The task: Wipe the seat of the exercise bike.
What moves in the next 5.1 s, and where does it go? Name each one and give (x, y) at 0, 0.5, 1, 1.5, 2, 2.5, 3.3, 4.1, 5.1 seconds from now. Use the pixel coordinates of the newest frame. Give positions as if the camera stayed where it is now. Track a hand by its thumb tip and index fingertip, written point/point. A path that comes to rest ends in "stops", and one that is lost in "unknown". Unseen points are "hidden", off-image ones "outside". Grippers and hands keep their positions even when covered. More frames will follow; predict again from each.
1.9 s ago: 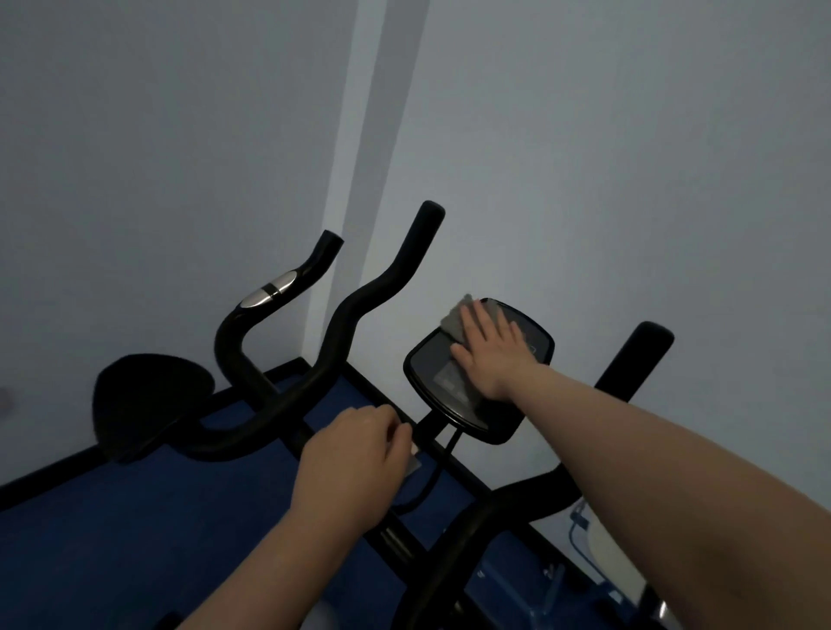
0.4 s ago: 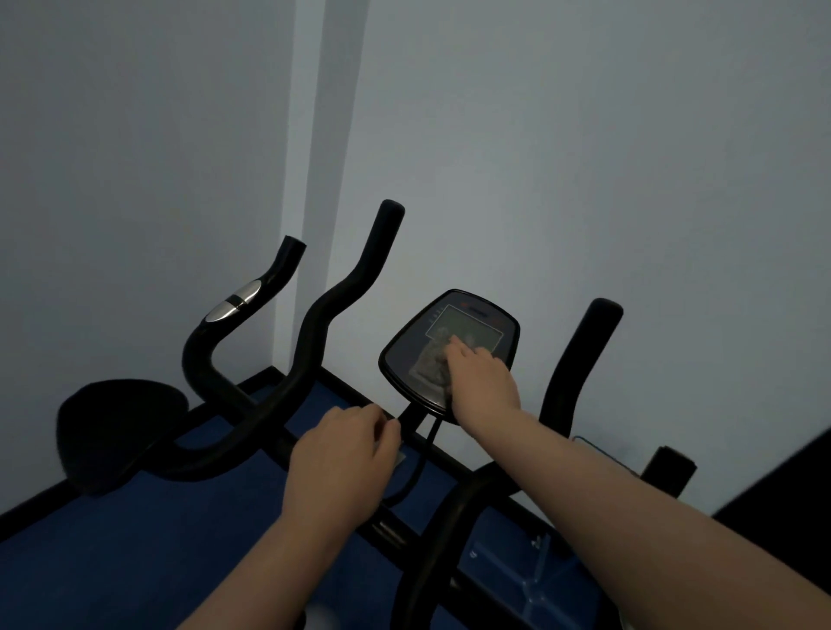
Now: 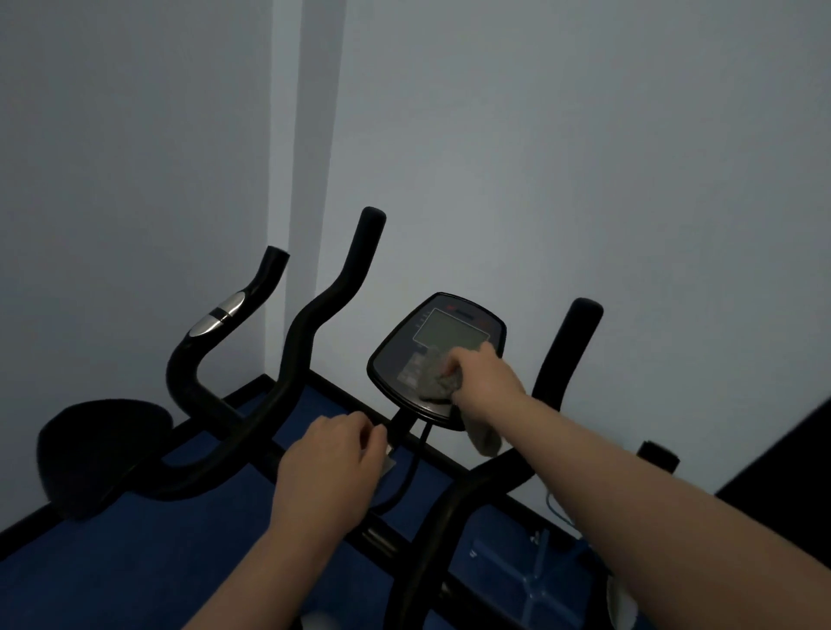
gray cleaning cloth: (444, 381) (539, 399) (544, 403) (539, 405) (543, 383) (569, 367) (567, 348) (530, 402) (504, 464)
left hand: (381, 420)/(372, 451) (441, 517)/(453, 494) (496, 533)/(474, 469) (500, 542)/(472, 461) (500, 543)/(475, 461) (501, 547)/(471, 462) (504, 545)/(477, 460) (505, 540)/(477, 457) (465, 562)/(449, 548)
right hand: (464, 390)/(445, 367) (550, 423)/(540, 387) (550, 416)/(535, 395) (544, 429)/(528, 405) (561, 409)/(547, 379) (593, 368)/(605, 327) (593, 354)/(575, 325) (550, 423)/(526, 400) (497, 475)/(483, 453)

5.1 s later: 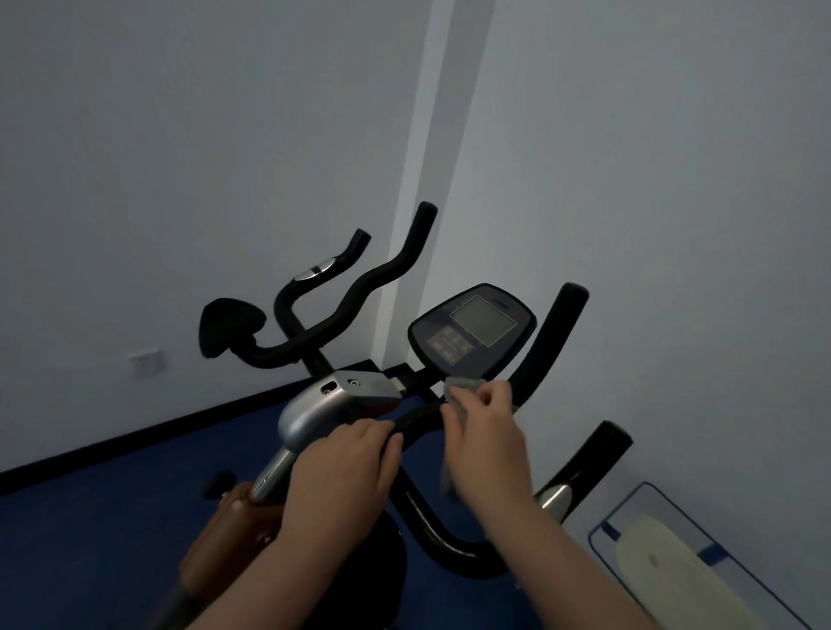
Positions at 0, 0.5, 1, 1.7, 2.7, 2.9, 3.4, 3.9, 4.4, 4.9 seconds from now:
gray cleaning cloth: (460, 396) (414, 431) (404, 425) (351, 424) (406, 495) (426, 528) (399, 475) (525, 475) (556, 479) (560, 496)
left hand: (399, 443)/(397, 437) (345, 475)/(356, 454) (334, 477)/(352, 475) (333, 481)/(344, 474) (330, 482)/(348, 482) (330, 478)/(349, 481) (329, 478)/(350, 479) (430, 470)/(431, 477) (428, 481)/(430, 475) (430, 481)/(430, 476)
right hand: (447, 398)/(448, 386) (416, 403)/(411, 375) (410, 404)/(394, 386) (349, 426)/(339, 429) (415, 500)/(409, 494) (410, 535)/(409, 532) (387, 477)/(402, 472) (527, 508)/(522, 503) (529, 513)/(530, 485) (540, 514)/(548, 482)

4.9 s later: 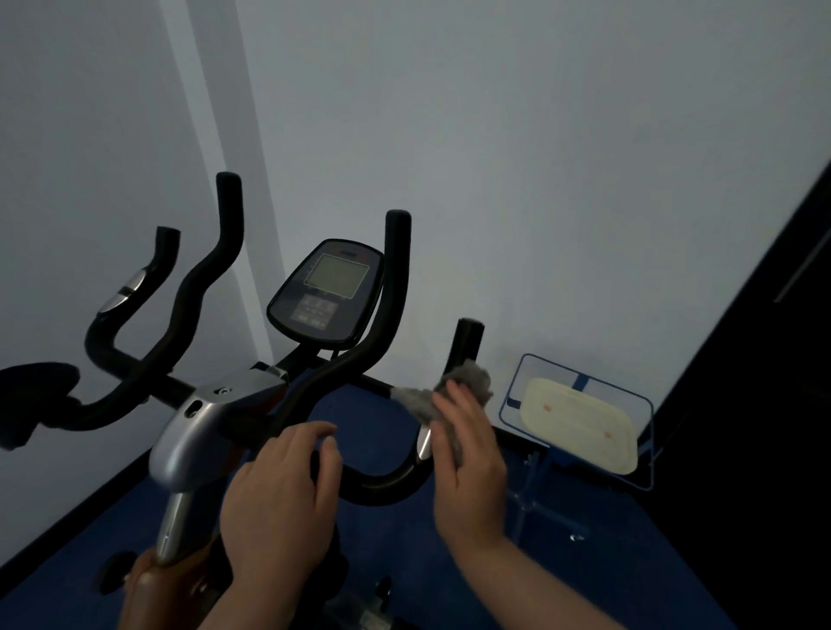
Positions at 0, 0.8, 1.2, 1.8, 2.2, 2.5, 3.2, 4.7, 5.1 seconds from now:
gray cleaning cloth: (445, 395) (458, 346) (448, 347) (395, 446) (347, 487) (340, 480) (398, 414) (438, 413) (433, 427)
left hand: (328, 441)/(332, 437) (327, 441)/(334, 442) (327, 439)/(334, 442) (323, 440)/(326, 432) (265, 484)/(274, 462) (259, 483)/(270, 464) (405, 413)/(389, 371) (301, 468)/(302, 462) (293, 468)/(298, 466)
right hand: (434, 417)/(433, 390) (457, 361)/(489, 324) (442, 366)/(432, 339) (397, 447)/(388, 455) (366, 485)/(344, 463) (335, 490)/(339, 466) (389, 368)/(383, 377) (432, 387)/(431, 395) (430, 385)/(432, 394)

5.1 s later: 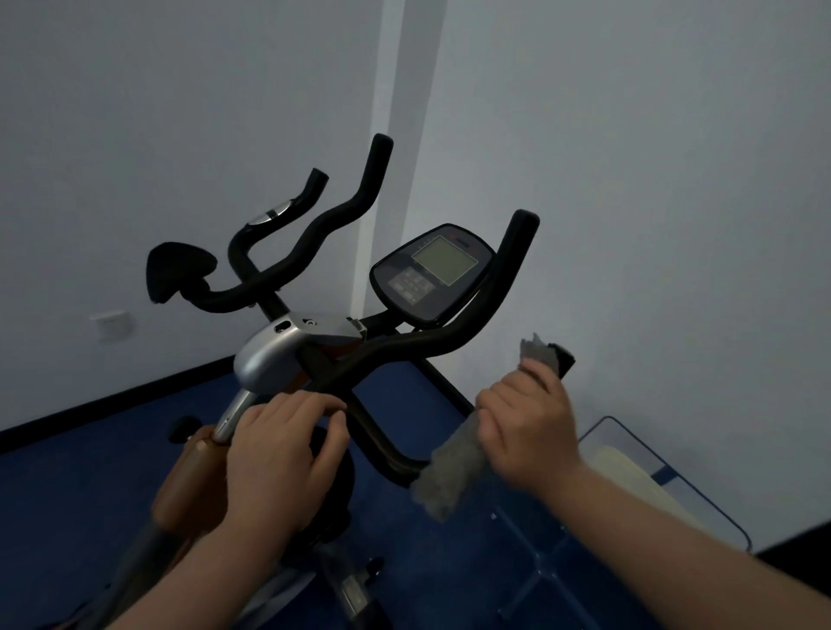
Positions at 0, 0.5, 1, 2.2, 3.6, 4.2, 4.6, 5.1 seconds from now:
gray cleaning cloth: (478, 439) (396, 454) (348, 412) (521, 365) (485, 585) outside outside outside
left hand: (337, 412)/(342, 413) (310, 412)/(321, 401) (302, 408)/(313, 397) (373, 401)/(383, 396) (447, 625)/(462, 571) outside outside outside
right hand: (491, 396)/(490, 407) (386, 473)/(399, 457) (334, 411)/(358, 406) (538, 330)/(536, 335) (496, 508)/(449, 529) outside outside outside

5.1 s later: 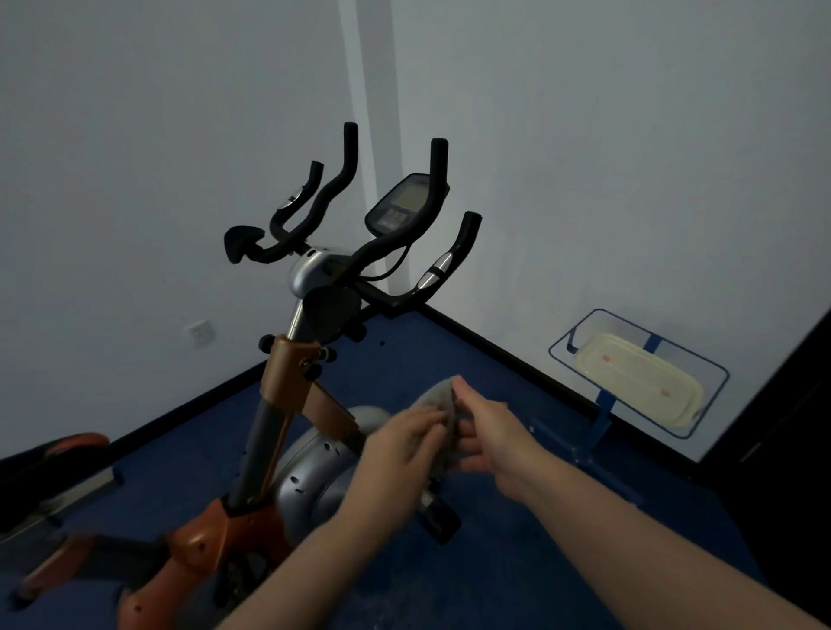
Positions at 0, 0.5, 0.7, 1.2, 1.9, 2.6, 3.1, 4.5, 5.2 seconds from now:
gray cleaning cloth: (439, 418) (386, 497) (333, 541) (91, 626) (19, 553) outside outside outside (54, 461)
left hand: (442, 427)/(454, 403) (295, 494)/(307, 485) (208, 541)/(222, 533) outside outside outside outside outside outside
right hand: (446, 383)/(424, 412) (368, 464)/(388, 477) (319, 500)/(333, 506) (80, 602)/(96, 582) (15, 524)/(30, 529) outside outside outside (49, 443)/(67, 450)

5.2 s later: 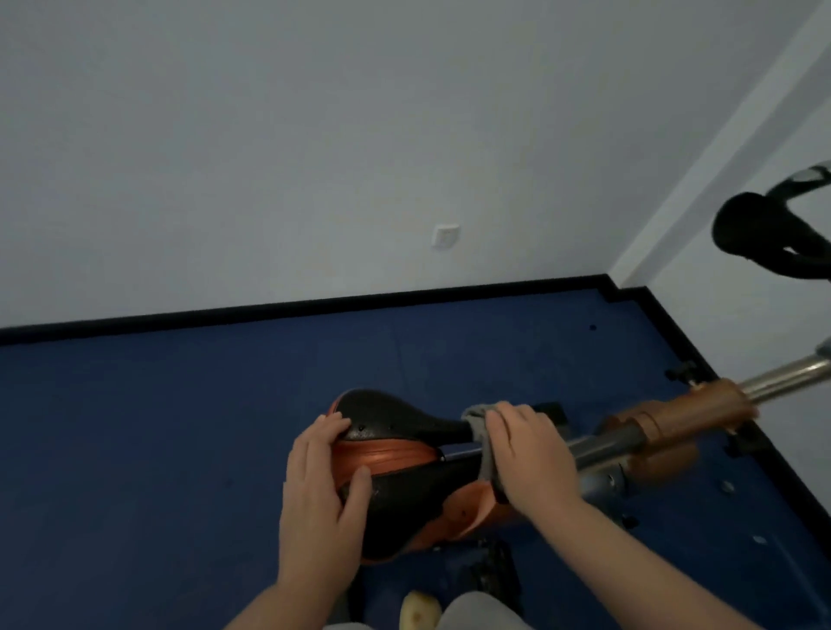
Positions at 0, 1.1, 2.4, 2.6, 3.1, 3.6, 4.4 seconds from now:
gray cleaning cloth: (484, 439) (402, 435) (361, 419) (340, 401) (359, 388) (443, 450) (381, 480)
left hand: (361, 470)/(355, 422) (364, 470)/(335, 431) (355, 494)/(311, 446) (355, 499)/(309, 431) (363, 505)/(313, 409) (326, 422)/(337, 371) (371, 398)/(395, 388)
right hand: (493, 420)/(489, 425) (406, 460)/(380, 416) (354, 440)/(328, 402) (328, 404)/(318, 383) (351, 388)/(349, 364) (395, 471)/(408, 420) (352, 478)/(402, 439)

